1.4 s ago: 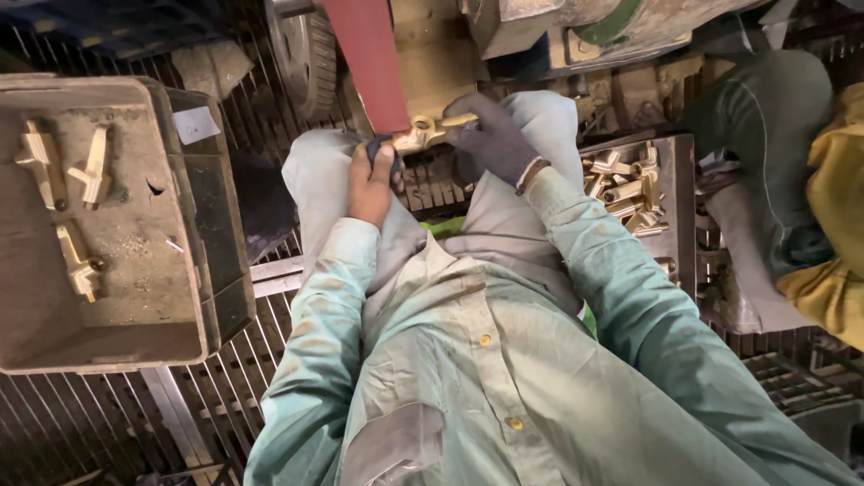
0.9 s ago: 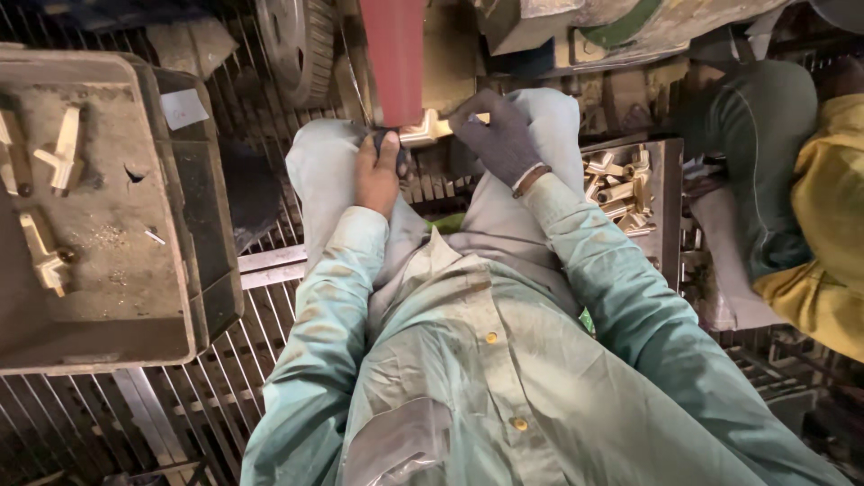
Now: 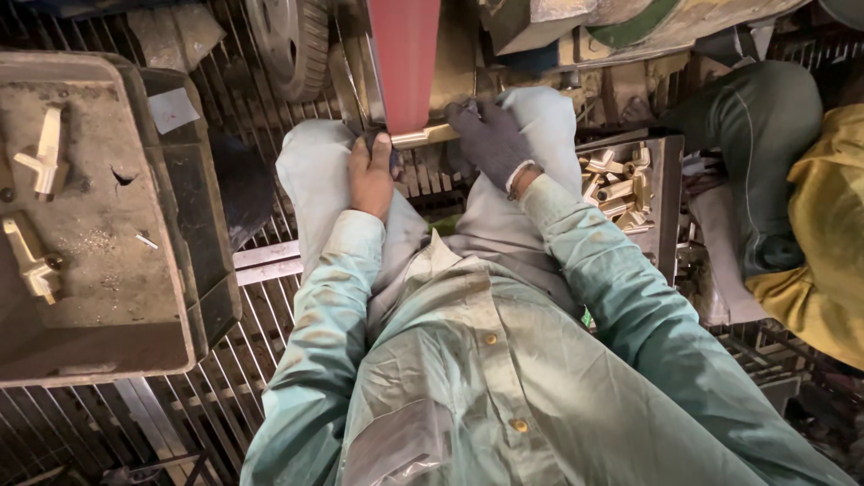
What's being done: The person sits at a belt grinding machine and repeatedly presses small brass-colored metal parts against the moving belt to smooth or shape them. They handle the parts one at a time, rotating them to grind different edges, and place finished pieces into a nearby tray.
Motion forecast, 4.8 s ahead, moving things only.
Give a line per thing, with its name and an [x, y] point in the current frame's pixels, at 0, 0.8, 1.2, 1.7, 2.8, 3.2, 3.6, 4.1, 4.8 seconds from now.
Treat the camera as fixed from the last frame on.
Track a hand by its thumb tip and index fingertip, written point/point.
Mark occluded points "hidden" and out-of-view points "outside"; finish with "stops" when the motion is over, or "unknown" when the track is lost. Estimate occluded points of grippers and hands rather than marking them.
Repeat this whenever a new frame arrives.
left hand: [383, 135]/[390, 139] [387, 135]/[392, 140] [388, 137]/[393, 142] [383, 135]/[388, 137] [388, 152]/[388, 136] [387, 146]/[387, 135] [390, 142]/[391, 141] [387, 138]/[389, 141] [378, 134]/[381, 131]
right hand: [454, 116]/[455, 126] [459, 130]/[457, 122] [457, 129]/[459, 119] [454, 114]/[459, 115] [467, 153]/[465, 126] [460, 146]/[461, 118] [460, 134]/[461, 116] [456, 116]/[458, 124] [457, 136]/[457, 126]

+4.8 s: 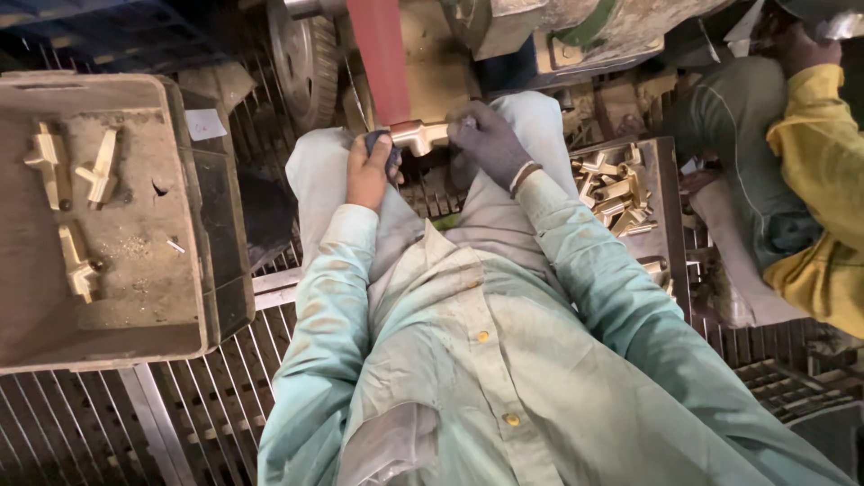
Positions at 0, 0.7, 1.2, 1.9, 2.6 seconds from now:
brass tap fitting: [424, 135] [428, 134] [443, 145] [525, 155] [617, 197]
dark cloth pad: [379, 144] [381, 147] [385, 155] [390, 153] [399, 154]
left hand: [385, 136]/[388, 135] [388, 141]/[389, 139] [389, 141]/[396, 146] [401, 149]/[396, 145] [414, 156]/[408, 148]
right hand: [453, 129]/[454, 122] [458, 111]/[459, 139] [485, 127]/[473, 141] [584, 117]/[551, 130] [631, 205]/[619, 199]

